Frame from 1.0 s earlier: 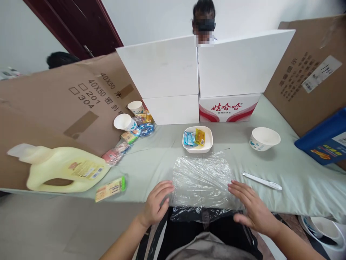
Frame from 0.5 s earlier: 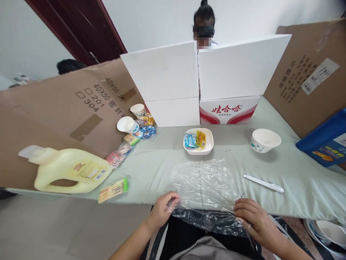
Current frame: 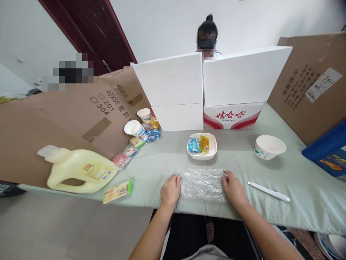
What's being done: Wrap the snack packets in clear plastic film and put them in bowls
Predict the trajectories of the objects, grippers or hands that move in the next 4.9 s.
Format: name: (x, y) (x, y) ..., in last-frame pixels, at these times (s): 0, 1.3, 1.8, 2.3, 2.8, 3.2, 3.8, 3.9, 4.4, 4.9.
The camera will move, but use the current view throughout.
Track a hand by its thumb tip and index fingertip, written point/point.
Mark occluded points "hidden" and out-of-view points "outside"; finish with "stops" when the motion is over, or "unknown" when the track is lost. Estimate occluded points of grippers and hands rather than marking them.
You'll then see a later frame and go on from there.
clear plastic film sheet: (201, 185) (198, 188) (193, 188) (204, 193) (208, 190) (208, 188) (208, 190) (209, 190) (215, 199) (221, 204)
left hand: (178, 178)/(178, 181) (211, 192)/(209, 174) (176, 190)/(174, 180) (179, 210)/(182, 206) (182, 187)/(183, 189) (184, 183)/(185, 184) (207, 202)/(204, 183) (200, 201)/(197, 182) (202, 198)/(203, 193) (218, 212)/(221, 201)
right hand: (223, 178)/(223, 172) (212, 186)/(210, 174) (211, 187)/(210, 173) (230, 222)/(221, 206) (233, 193)/(232, 196) (230, 184)/(232, 187) (218, 199)/(217, 181) (223, 199)/(223, 180) (243, 220)/(236, 204) (239, 225)/(233, 228)

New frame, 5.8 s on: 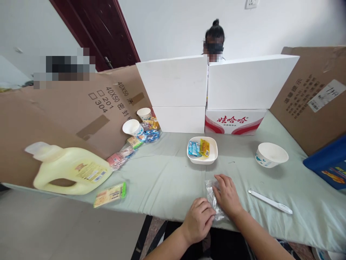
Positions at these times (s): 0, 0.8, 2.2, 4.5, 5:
dark blue snack packets: (152, 135) (152, 135) (152, 135) (150, 134) (158, 141)
clear plastic film sheet: (152, 134) (152, 134) (152, 134) (148, 133) (158, 139)
left hand: (213, 216)/(218, 214) (208, 205)/(213, 206) (209, 204)/(213, 204) (159, 141)/(155, 135) (163, 146)/(162, 140)
right hand: (216, 186)/(214, 176) (211, 203)/(208, 187) (223, 186)/(220, 181) unknown

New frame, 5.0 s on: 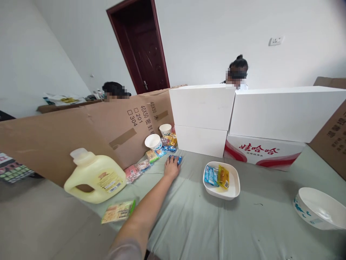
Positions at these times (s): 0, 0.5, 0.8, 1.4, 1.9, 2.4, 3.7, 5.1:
dark blue snack packets: (175, 160) (208, 216) (229, 244) (233, 250) (230, 249) (225, 245) (228, 249) (220, 242)
clear plastic film sheet: (176, 159) (210, 214) (231, 241) (235, 250) (232, 248) (223, 244) outside (217, 259)
left hand: (179, 166)/(178, 159) (202, 213)/(200, 201) (219, 248)/(215, 225) (221, 256)/(226, 252) (223, 255)/(217, 229) (198, 227)/(196, 225) outside/(226, 227) (212, 248)/(221, 229)

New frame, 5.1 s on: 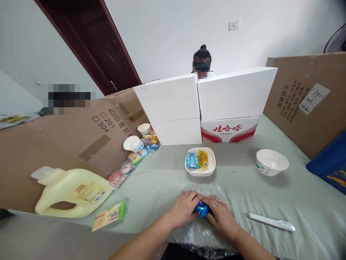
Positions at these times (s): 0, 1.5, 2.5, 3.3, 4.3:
dark blue snack packets: (202, 209) (198, 168) stops
clear plastic film sheet: (200, 222) (208, 217) (209, 215) (212, 211) (210, 210)
left hand: (196, 215)/(202, 199) (189, 214)/(191, 199) (189, 201)/(190, 196) (202, 208)/(204, 198) (184, 232)/(188, 218)
right hand: (208, 214)/(200, 201) (228, 221)/(227, 197) (233, 208)/(233, 198) (235, 200)/(235, 191) (237, 246)/(230, 219)

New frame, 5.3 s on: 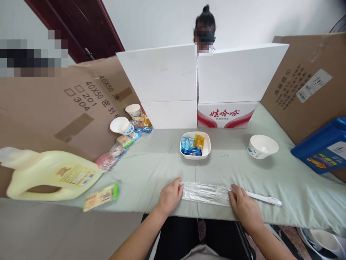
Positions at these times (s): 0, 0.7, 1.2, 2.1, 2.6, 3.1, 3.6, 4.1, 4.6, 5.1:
clear plastic film sheet: (206, 194) (205, 194) (213, 211) (205, 193) (208, 192) (207, 194) (212, 194) (208, 185) (207, 183) (202, 185)
left hand: (180, 185)/(181, 181) (191, 194)/(187, 178) (213, 215)/(214, 201) (206, 214)/(208, 212) (205, 201)/(205, 201) (203, 199)/(206, 194) (210, 193)/(213, 186) (201, 186)/(208, 173) (204, 185)/(206, 186) (195, 181)/(199, 178)
right hand: (232, 192)/(232, 187) (222, 216)/(222, 193) (242, 244)/(232, 242) (207, 176)/(207, 177) (212, 177)/(213, 174) (212, 220)/(209, 194) (215, 216)/(209, 215) (214, 179)/(212, 180) (215, 177)/(213, 177) (202, 198)/(201, 179)

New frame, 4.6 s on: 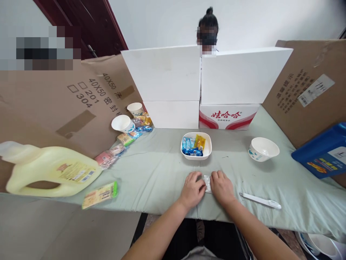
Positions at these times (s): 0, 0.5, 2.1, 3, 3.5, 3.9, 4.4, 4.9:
film-wrapped pale blue and pink snack packet: (117, 149) (117, 149) (117, 149) (162, 161) (199, 183) (200, 182) (200, 184) (195, 185)
white utility knife: (261, 200) (261, 200) (261, 200) (261, 200) (262, 201) (248, 195) (240, 191) (263, 200)
left hand: (204, 186)/(206, 187) (195, 181)/(200, 179) (162, 156)/(163, 151) (162, 164)/(161, 157) (191, 172)/(192, 171) (198, 199)/(205, 193) (188, 193)/(190, 194) (192, 203)/(196, 197)
right hand: (215, 178)/(214, 178) (202, 199)/(201, 179) unknown

